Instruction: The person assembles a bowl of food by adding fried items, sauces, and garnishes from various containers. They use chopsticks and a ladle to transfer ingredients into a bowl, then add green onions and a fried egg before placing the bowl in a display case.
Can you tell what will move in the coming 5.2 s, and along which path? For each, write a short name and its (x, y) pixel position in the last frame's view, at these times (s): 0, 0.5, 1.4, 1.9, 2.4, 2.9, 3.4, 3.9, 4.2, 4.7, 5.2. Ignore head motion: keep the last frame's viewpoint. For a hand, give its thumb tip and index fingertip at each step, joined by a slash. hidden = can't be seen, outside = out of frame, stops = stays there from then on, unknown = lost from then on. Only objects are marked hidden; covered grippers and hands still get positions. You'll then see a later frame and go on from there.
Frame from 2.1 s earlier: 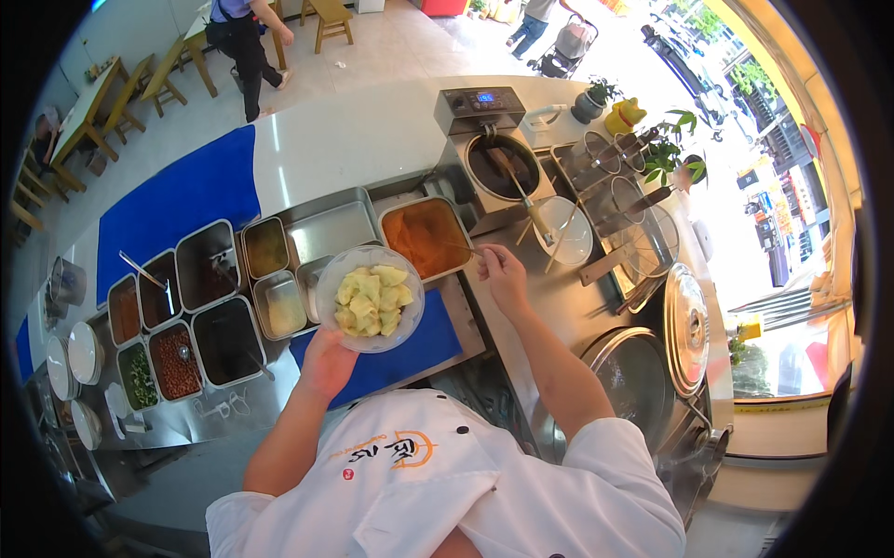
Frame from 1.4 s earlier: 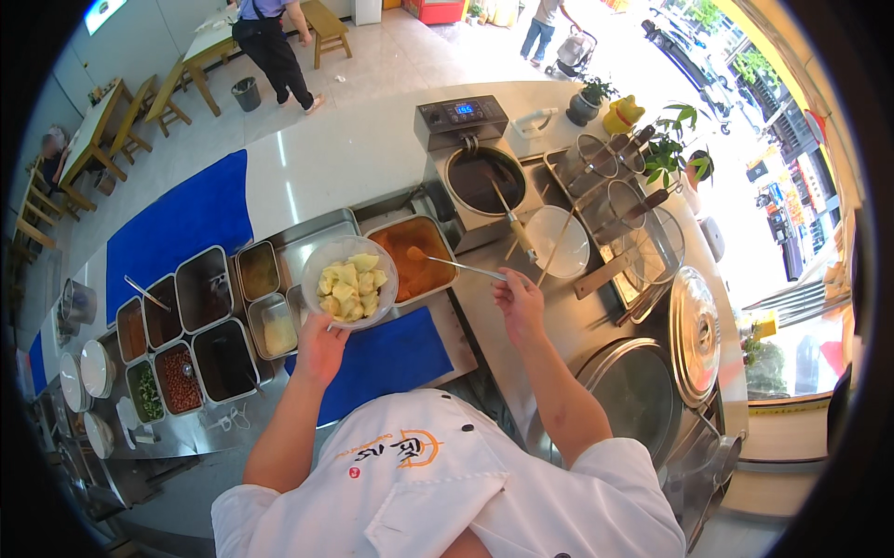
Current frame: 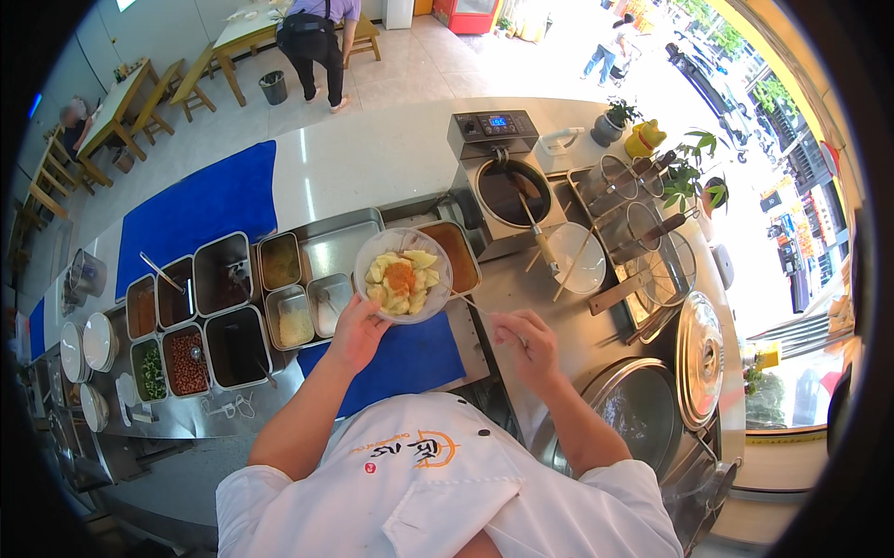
clear plastic bowl of dumplings: (402, 275) (369, 292) (402, 271) (405, 271) (369, 284) (386, 284) (404, 272) (434, 249) (448, 233) (457, 223) (456, 233)
long metal seasoning spoon: (472, 304) (469, 274) (466, 284) (460, 286) (462, 286) (458, 298) stops
metal ladle with wooden handle: (534, 226) (534, 226) (534, 226) (534, 226) (534, 226) (534, 226) (518, 225) (551, 197) (561, 195) (584, 183) (544, 221)
left hand: (376, 301)/(379, 283) (342, 322)/(347, 295) (375, 296)/(379, 282) (378, 294)/(384, 280) (339, 313)/(347, 295) (347, 311)/(363, 287) (367, 303)/(380, 273) (400, 275)/(406, 255) (420, 256)/(423, 239) (430, 243)/(435, 233) (428, 250)/(433, 240)
right hand: (502, 330)/(492, 319) (490, 294)/(486, 284) (529, 297)/(518, 290) (512, 308)/(503, 299) (464, 309)/(460, 298) (558, 252)/(555, 231) (526, 259)/(511, 241) (555, 209)/(557, 198) (576, 193)/(573, 192) (611, 181)/(604, 181) (576, 218)/(568, 212)

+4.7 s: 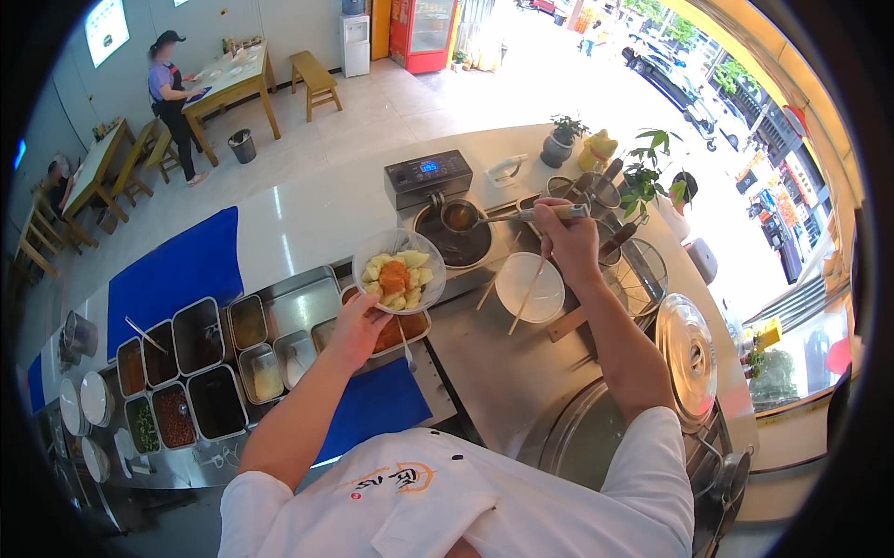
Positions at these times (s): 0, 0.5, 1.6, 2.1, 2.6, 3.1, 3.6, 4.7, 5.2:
clear plastic bowl of dumplings: (398, 272) (399, 282) (393, 275) (396, 269) (387, 267) (387, 264) (363, 282) (485, 391) (484, 379)
metal ladle with wooden handle: (511, 215) (465, 263) (444, 286) (437, 290) (441, 298) (441, 300) (482, 256) (461, 256) (461, 256)
pair of wooden chopsticks: (511, 289) (511, 289) (511, 289) (511, 289) (511, 289) (511, 289) (511, 289) (511, 289) (531, 270)
left hand: (373, 295)/(380, 284) (371, 302)/(380, 291) (364, 301)/(373, 284) (364, 292)/(376, 281) (357, 293)/(369, 280) (358, 289)/(370, 279) (339, 316)/(346, 292) (452, 399)/(461, 385) (458, 386)/(458, 373)
right hand: (538, 208)/(532, 208) (497, 254)/(490, 249) (474, 307)/(471, 287) (469, 323)/(461, 304) (470, 337)/(462, 320) (478, 350)/(461, 330) (500, 307)/(482, 279) (521, 305)/(506, 286) (522, 291)/(518, 286)

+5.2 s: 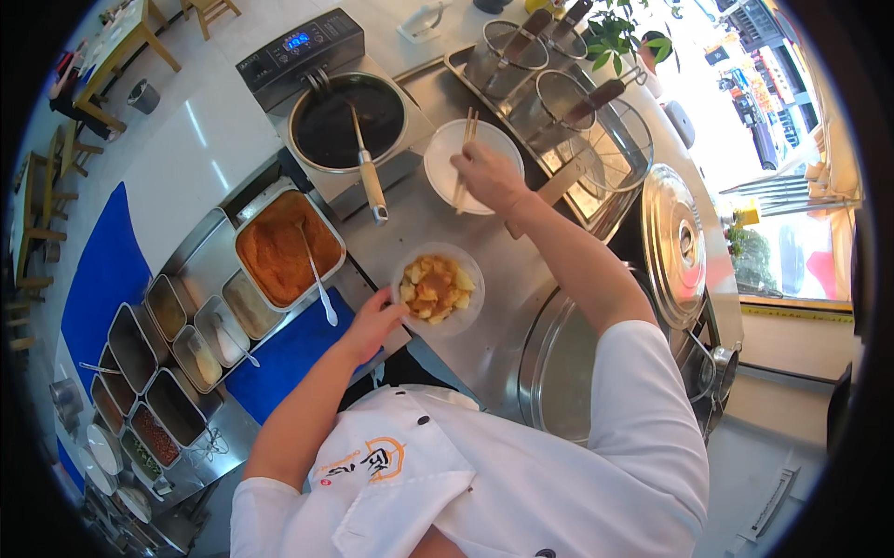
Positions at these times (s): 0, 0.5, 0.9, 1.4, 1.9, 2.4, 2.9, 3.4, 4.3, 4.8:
clear plastic bowl of dumplings: (437, 289) (436, 284) (438, 284) (447, 287) (440, 292) (449, 288) (444, 290) (450, 288) (456, 285) (448, 288)
pair of wooden chopsticks: (465, 160) (526, 316) (512, 343) (454, 413) (494, 361) (531, 406) (523, 360) (535, 416) (535, 391) (521, 367)
left hand: (406, 307)/(405, 286) (401, 299)/(393, 301) (402, 296)/(395, 296) (415, 300)/(410, 298) (401, 304)/(395, 301) (415, 305)/(408, 302) (406, 304)/(400, 303) (418, 303)/(410, 302) (424, 303)/(418, 301) (412, 304)/(405, 302)
right hand: (466, 173)/(460, 167) (491, 280)/(488, 274) (504, 286)/(504, 286) (495, 300)/(488, 301) (493, 277)/(492, 276) (493, 292)/(486, 297) (503, 278)/(503, 275) (487, 293)/(486, 291) (501, 291)/(496, 295) (493, 276)/(492, 271)

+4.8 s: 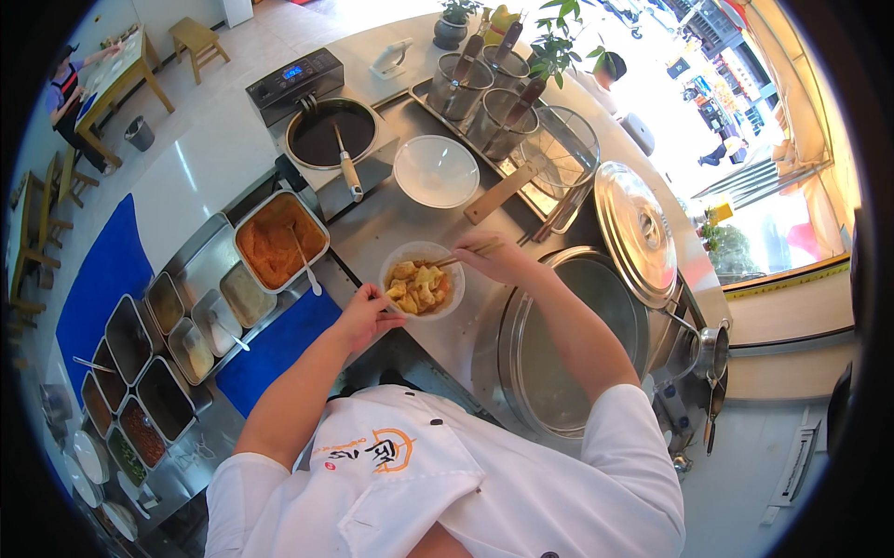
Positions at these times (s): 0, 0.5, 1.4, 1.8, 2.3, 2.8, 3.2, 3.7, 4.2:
pair of wooden chopsticks: (462, 257) (481, 258) (484, 260) (447, 255) (480, 275) (467, 261) (482, 286) (468, 259) (462, 249)
right hand: (458, 256)/(457, 254) (460, 255)/(459, 260) (464, 254)/(462, 262) (444, 261)/(442, 256) (465, 265)/(462, 270) (465, 262)/(465, 259) (470, 277)/(466, 283) (448, 250)/(445, 255) (460, 248)/(459, 243)

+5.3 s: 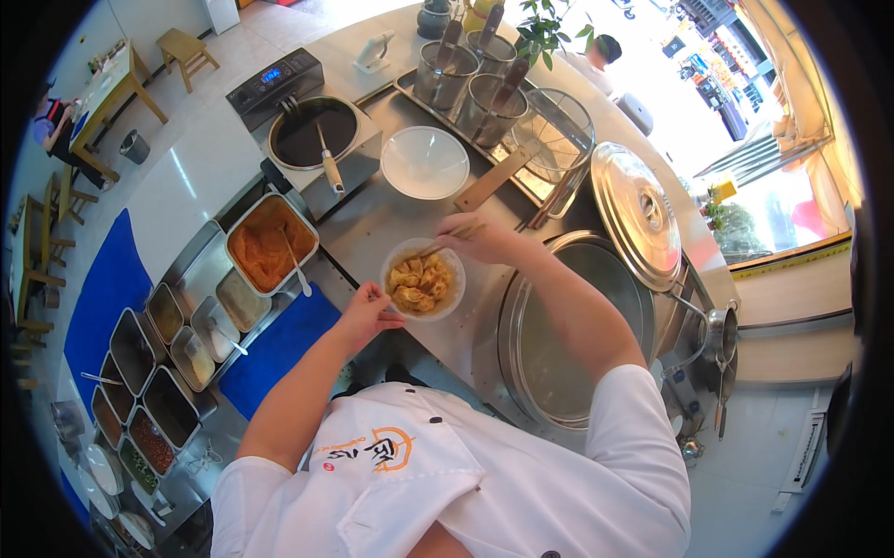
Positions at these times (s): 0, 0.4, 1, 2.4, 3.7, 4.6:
clear plastic bowl of dumplings: (423, 280) (431, 272) (421, 278) (410, 271) (368, 330) (373, 343)
pair of wooden chopsticks: (446, 241) (483, 280) (449, 257) hidden (425, 168) (409, 157)
left hand: (389, 296)/(385, 295) (404, 288)/(398, 287) (387, 293)/(382, 293) (377, 287)/(372, 285) (339, 357)/(347, 321) (346, 355)/(364, 333)
right hand: (443, 243)/(442, 240) (475, 266)/(473, 275) (451, 253)/(451, 250) (585, 347)/(585, 350) (416, 188)/(414, 184) (618, 227)/(638, 229)

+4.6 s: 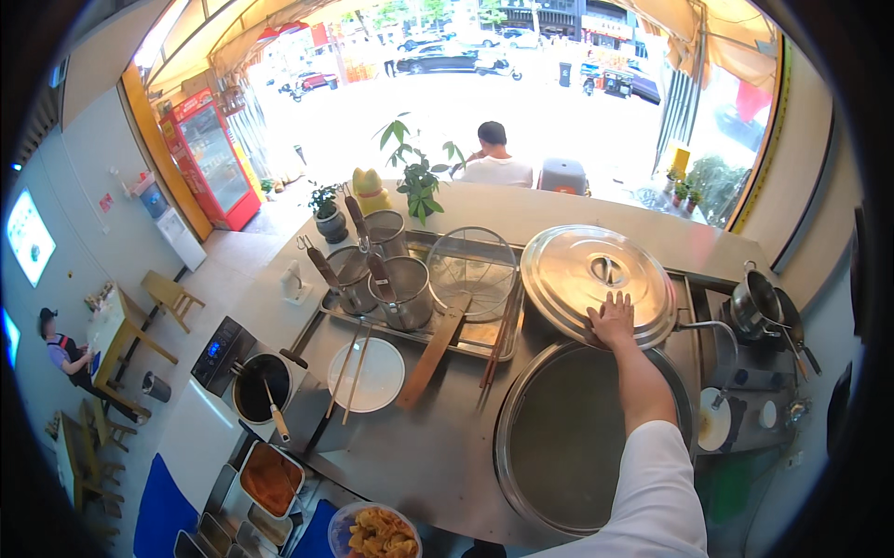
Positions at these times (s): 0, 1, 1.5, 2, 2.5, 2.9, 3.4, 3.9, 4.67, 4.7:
clear plastic bowl of dumplings: (376, 536) outside outside outside outside outside outside outside outside outside
large round steel pot lid: (598, 286) (602, 432) (587, 464) (520, 480) stops
left hand: (355, 549)/(374, 527) outside outside unknown
right hand: (589, 310)/(612, 293) (583, 449)/(616, 428) (563, 460)/(578, 442) outside outside outside outside outside outside outside

